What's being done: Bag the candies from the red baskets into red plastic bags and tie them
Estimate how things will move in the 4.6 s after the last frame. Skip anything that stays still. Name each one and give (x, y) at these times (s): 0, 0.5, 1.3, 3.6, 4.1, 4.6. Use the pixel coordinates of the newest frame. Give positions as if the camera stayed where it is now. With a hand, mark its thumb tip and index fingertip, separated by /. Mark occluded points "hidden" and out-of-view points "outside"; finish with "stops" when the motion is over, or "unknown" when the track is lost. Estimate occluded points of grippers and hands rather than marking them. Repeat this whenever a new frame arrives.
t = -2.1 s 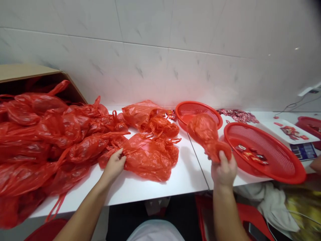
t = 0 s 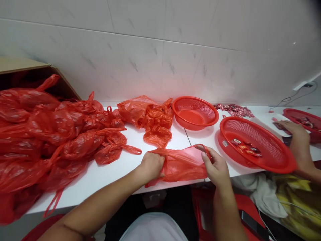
red plastic bag: (180, 165) (177, 165) (173, 175) (167, 163) (164, 167) (158, 177)
bunch of wrapped candies: (247, 148) (247, 148) (247, 148) (247, 148) (158, 158) hidden
left hand: (164, 175)/(160, 163) (163, 169)/(164, 162) (155, 162)/(160, 164) (142, 150)/(141, 145) (148, 136)/(149, 132) (156, 145)/(160, 148)
right hand: (202, 154)/(198, 148) (180, 176)/(179, 158) (267, 160)/(262, 164) (252, 157)/(240, 152) (192, 143)/(190, 141) (162, 138)/(161, 156)

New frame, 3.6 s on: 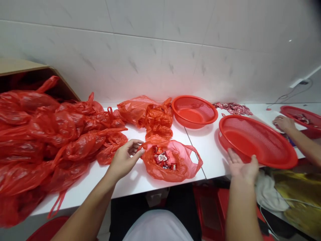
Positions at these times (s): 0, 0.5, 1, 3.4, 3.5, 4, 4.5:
red plastic bag: (170, 161) (169, 164) (163, 174) outside outside hidden hidden
red plastic bag: (159, 132) (159, 132) (159, 132) (159, 132) (156, 137) (166, 139) (165, 159)
left hand: (144, 150)/(143, 144) (151, 135)/(151, 131) (159, 144)/(162, 146) (69, 125)/(57, 108) (120, 133)/(121, 125) (156, 154)/(155, 155) (157, 141)/(153, 141)
right hand: (251, 154)/(239, 149) (194, 141)/(191, 139) (164, 136)/(163, 154) (169, 136)/(172, 135) (164, 138)/(169, 129) (183, 135)/(186, 137) (184, 157)/(189, 157)

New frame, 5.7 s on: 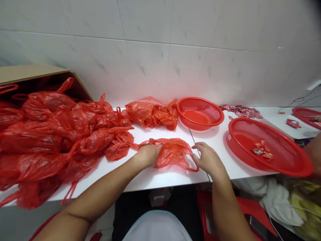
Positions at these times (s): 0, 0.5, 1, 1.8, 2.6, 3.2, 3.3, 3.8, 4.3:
large red colander basket: (267, 147) (267, 147) (246, 138) (222, 128) (172, 119) (276, 143) (270, 146) (262, 146) (262, 146)
red plastic bag: (172, 153) (175, 161) (178, 160) (176, 162) (168, 154) (167, 155) (167, 154) (164, 153) (167, 162)
bunch of wrapped candies: (262, 150) (262, 150) (262, 150) (224, 135) (166, 146) (162, 153) (162, 153) (162, 150) hidden
left hand: (158, 162)/(161, 147) (167, 175)/(168, 156) (163, 169)/(162, 158) (159, 154)/(159, 148) (152, 147)/(153, 134) (150, 145)/(149, 143) (149, 144)/(149, 142) (145, 137)/(147, 135) (172, 142)/(177, 137)
right hand: (191, 151)/(190, 149) (185, 169)/(185, 155) unknown

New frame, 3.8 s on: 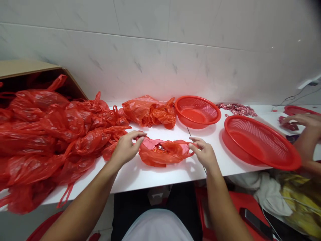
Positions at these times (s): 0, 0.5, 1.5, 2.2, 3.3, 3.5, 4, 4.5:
red plastic bag: (164, 152) (166, 163) (159, 165) (161, 154) (91, 139) (69, 134) stops
red plastic bag: (164, 115) (164, 115) (164, 115) (164, 115) (164, 115) (164, 115) (165, 114) (162, 141)
left hand: (143, 136)/(146, 134) (172, 141)/(177, 136) (164, 144)/(169, 150) (160, 159)/(160, 160) unknown
right hand: (190, 145)/(192, 150) (154, 147)/(156, 142) (170, 148)/(162, 152) (168, 161)/(168, 148) (179, 157)/(180, 152) (178, 156)/(179, 152) (180, 156)/(179, 152) (174, 147)/(172, 138)

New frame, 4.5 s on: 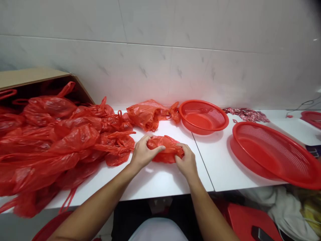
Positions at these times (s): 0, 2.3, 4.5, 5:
large red colander basket: (275, 155) (275, 155) (242, 137) hidden
red plastic bag: (165, 149) (169, 160) (176, 182) (174, 183)
bunch of wrapped candies: hidden (277, 162) (237, 144) hidden
left hand: (163, 145)/(157, 140) (161, 173)/(168, 165) (160, 181)/(167, 174) (99, 181)/(98, 180)
right hand: (178, 155)/(176, 145) (194, 165)/(196, 161) (249, 169)/(244, 165) unknown

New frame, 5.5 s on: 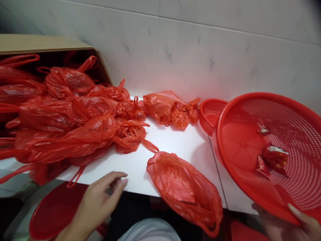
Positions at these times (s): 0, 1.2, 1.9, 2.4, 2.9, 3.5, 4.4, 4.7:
large red colander basket: hidden (250, 145) (273, 126) (245, 103) (213, 122) outside outside outside
red plastic bag: (185, 189) (184, 219) (184, 192) (187, 167) (186, 167) (180, 174) (188, 160) (182, 173)
bunch of wrapped candies: hidden (253, 153) (286, 148) (223, 138) (194, 148) (175, 167) hidden hidden
left hand: (126, 182)/(125, 176) (157, 171)/(151, 151) (161, 146)/(159, 141) (166, 147)/(161, 140) (166, 144)/(161, 136) (163, 152)/(159, 141) (169, 121)/(167, 116) (202, 153)/(210, 137)

